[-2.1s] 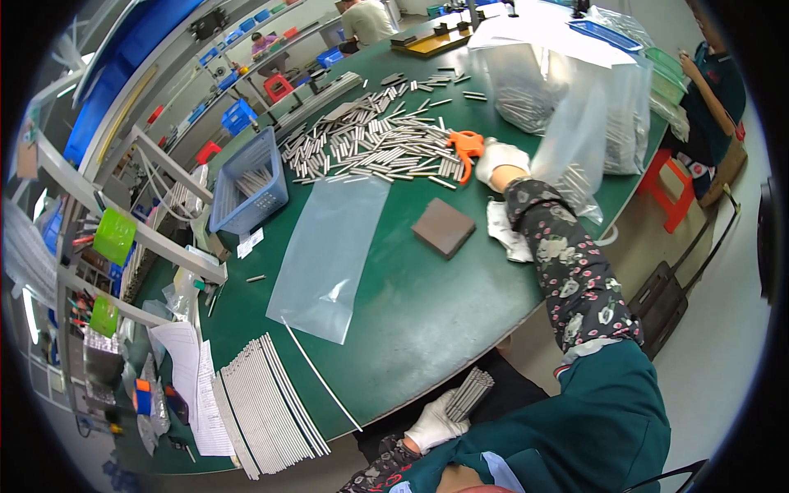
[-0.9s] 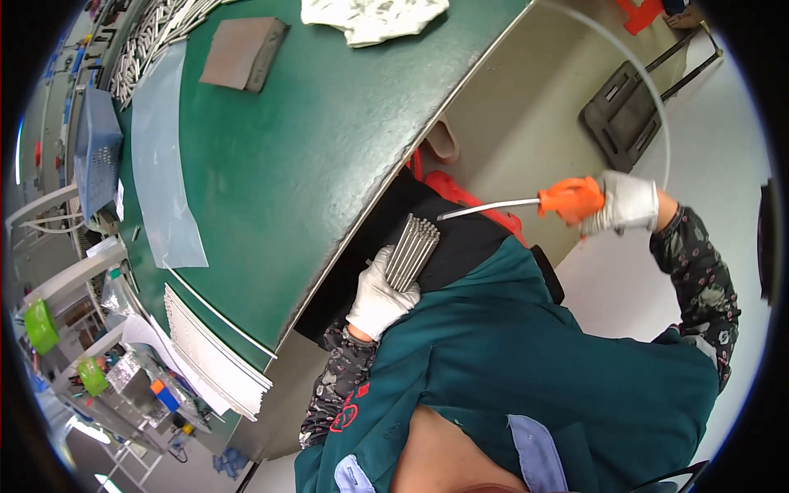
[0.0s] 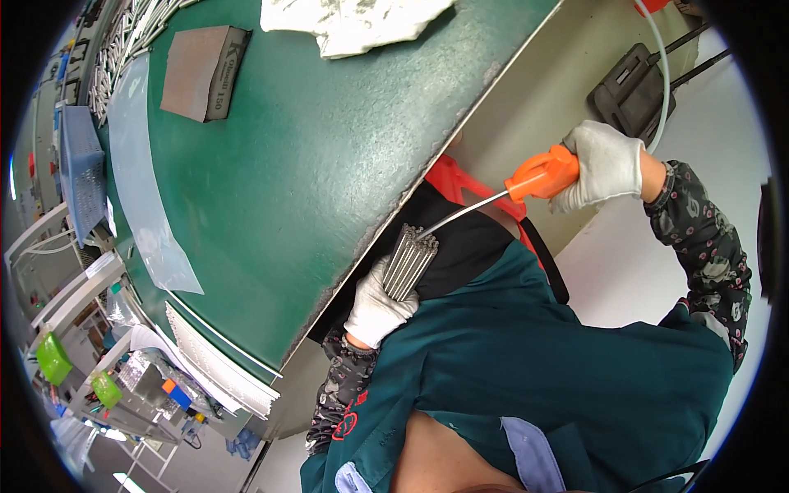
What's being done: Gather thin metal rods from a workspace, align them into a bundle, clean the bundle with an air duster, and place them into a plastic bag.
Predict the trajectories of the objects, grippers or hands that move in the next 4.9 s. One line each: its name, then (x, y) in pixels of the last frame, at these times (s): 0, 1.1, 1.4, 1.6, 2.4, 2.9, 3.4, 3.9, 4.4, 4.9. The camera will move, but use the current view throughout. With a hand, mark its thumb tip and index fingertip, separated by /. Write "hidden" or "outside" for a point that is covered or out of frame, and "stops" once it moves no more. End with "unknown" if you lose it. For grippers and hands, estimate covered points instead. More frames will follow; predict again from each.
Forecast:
bundle of thin metal rods: (407, 266) (405, 267) (406, 265) (407, 266) (406, 266) (407, 266) (407, 267) (409, 267) (407, 264) (415, 248)
orange air duster gun: (550, 173) (554, 171) (547, 159) (546, 161) (549, 165) (540, 155) (545, 165) (537, 152) (537, 152) (560, 7)
left hand: (411, 289)/(407, 260) (410, 294)/(408, 265) (411, 292)/(410, 262) (411, 295)/(410, 263) (412, 293)/(409, 266) (410, 292)/(408, 266) (411, 295)/(407, 267) (413, 294)/(408, 268) (410, 291)/(408, 267) (418, 279)/(409, 242)
right hand: (561, 202)/(572, 172) (565, 206)/(573, 177) (559, 203)/(570, 173) (559, 196)/(572, 166) (568, 198)/(575, 165) (558, 190)/(568, 162) (556, 190)/(565, 164) (549, 188)/(562, 161) (553, 187)/(565, 163) (551, 122)/(524, 73)

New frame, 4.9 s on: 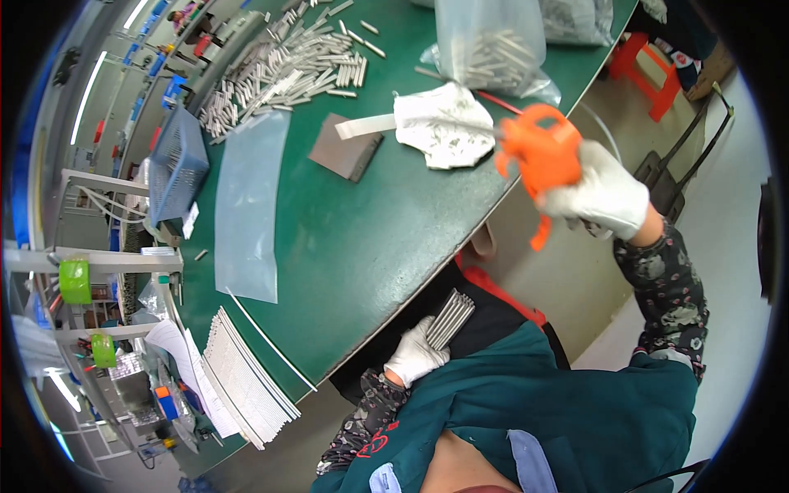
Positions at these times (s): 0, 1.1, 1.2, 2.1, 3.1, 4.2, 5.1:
bundle of thin metal rods: (448, 323) (398, 366) (397, 361) (378, 402) (398, 385) (399, 387) (411, 378)
orange air duster gun: (544, 150) (362, 165) stops
left hand: (446, 348)/(444, 318) (433, 372)/(407, 345) (431, 374)/(404, 345) (352, 387)/(359, 380) (390, 388)/(397, 373) (387, 390)/(399, 375) (421, 383)/(425, 373)
right hand: (540, 206)/(534, 185) (392, 417)/(362, 365) (383, 393)/(366, 353) (355, 443)/(333, 430) (387, 411)/(368, 399) (388, 413)/(369, 399) (390, 408)/(373, 388)

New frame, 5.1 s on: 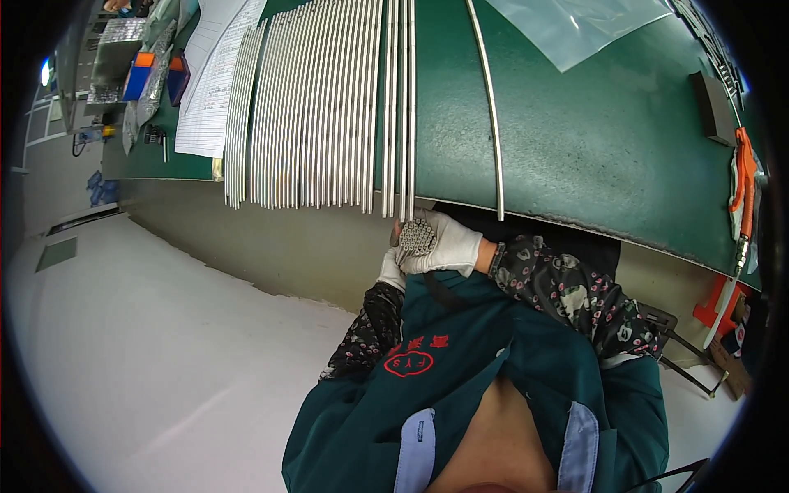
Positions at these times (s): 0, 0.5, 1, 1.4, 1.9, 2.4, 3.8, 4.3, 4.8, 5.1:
bundle of thin metal rods: (413, 240) (383, 256) (257, 207) (494, 39) outside outside outside outside outside outside
brown sanding sponge block: (713, 107) (713, 107) (713, 107) (713, 107) (713, 107) (655, 52) hidden hidden hidden (658, 69)
left hand: (396, 245)/(408, 239) (343, 235)/(349, 237) (98, 217)/(76, 173) unknown
right hand: (405, 267)/(395, 226) (412, 299)/(383, 251) (413, 250)/(368, 183) (458, 130)/(458, 57) (448, 108)/(473, 46) (623, 62)/(675, 46) unknown

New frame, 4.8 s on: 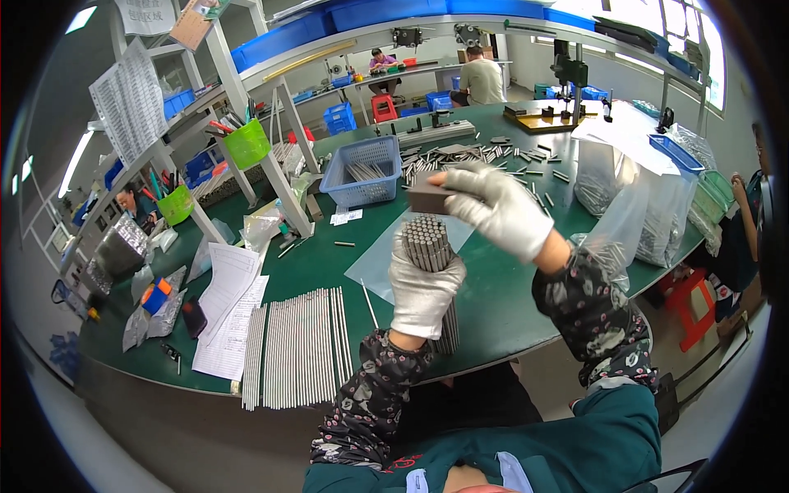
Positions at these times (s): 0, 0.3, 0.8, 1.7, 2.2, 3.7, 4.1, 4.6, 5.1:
bundle of thin metal rods: (434, 281) (441, 280) (464, 276) (382, 455) (385, 467) (381, 466) (386, 468) stops
brown sanding sponge block: (433, 195) (521, 260) (531, 264) stops
left hand: (454, 257)/(428, 223) (460, 258)/(431, 222) (476, 320)/(451, 291) (344, 453)/(357, 446) (362, 468)/(373, 463) stops
right hand: (449, 213)/(436, 187) (516, 270)/(525, 257) (449, 251)/(454, 235) (375, 467)/(365, 447) (379, 470)/(363, 455) (379, 469)/(362, 453) (382, 471)/(364, 453) (380, 475)/(367, 459) (381, 476)/(366, 461)

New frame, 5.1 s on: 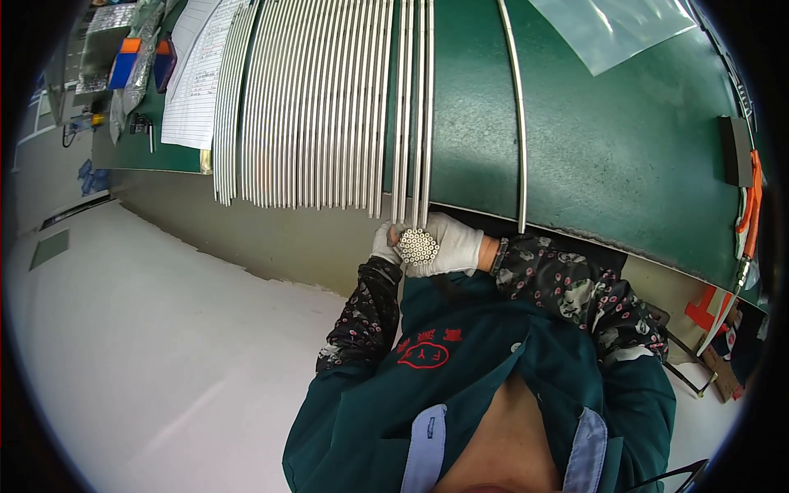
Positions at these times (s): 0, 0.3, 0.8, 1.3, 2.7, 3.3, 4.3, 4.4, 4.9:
bundle of thin metal rods: (418, 246) (412, 239) (408, 229) (413, 241) (505, 204) (503, 214) (498, 221) stops
orange air duster gun: (753, 197) (753, 197) (753, 197) (753, 197) (724, 133) (745, 272) (635, 277) stops
left hand: (385, 223)/(402, 222) (388, 223)/(406, 219) (386, 225)/(401, 216) (370, 190)/(377, 193) (495, 226)/(511, 198) (490, 228)/(506, 197) (487, 232)/(496, 208) (487, 234)/(498, 210) (485, 233)/(500, 214)
right hand: (408, 276)/(395, 246) (412, 271)/(394, 237) (409, 262)/(395, 222) (410, 312)/(404, 251) (715, 158)/(721, 163) (714, 305)/(725, 246) (606, 297)/(618, 288) stops

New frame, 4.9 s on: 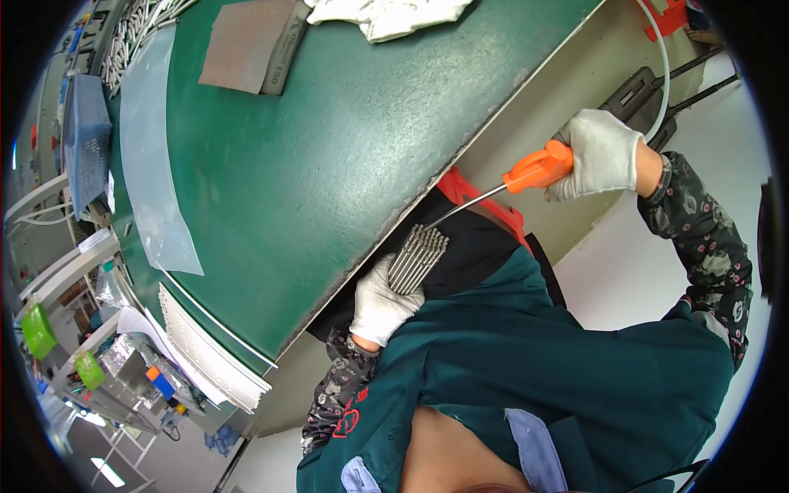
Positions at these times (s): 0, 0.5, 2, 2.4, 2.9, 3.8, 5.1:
bundle of thin metal rods: (415, 263) (418, 263) (418, 264) (418, 261) (418, 260) (418, 261) (422, 228)
orange air duster gun: (545, 166) (550, 164) (561, 167) (563, 164) (552, 164) (548, 166) outside
left hand: (413, 283)/(408, 257) (414, 281)/(413, 257) (415, 283)/(413, 256) (419, 287)/(410, 259) (421, 286)/(411, 257) (421, 288)/(414, 261) (424, 256)/(406, 229)
right hand: (561, 196)/(566, 166) (566, 189)/(572, 160) (572, 199)/(576, 167) (574, 196)/(580, 164) (562, 197)/(572, 166) (563, 194)/(570, 163) outside

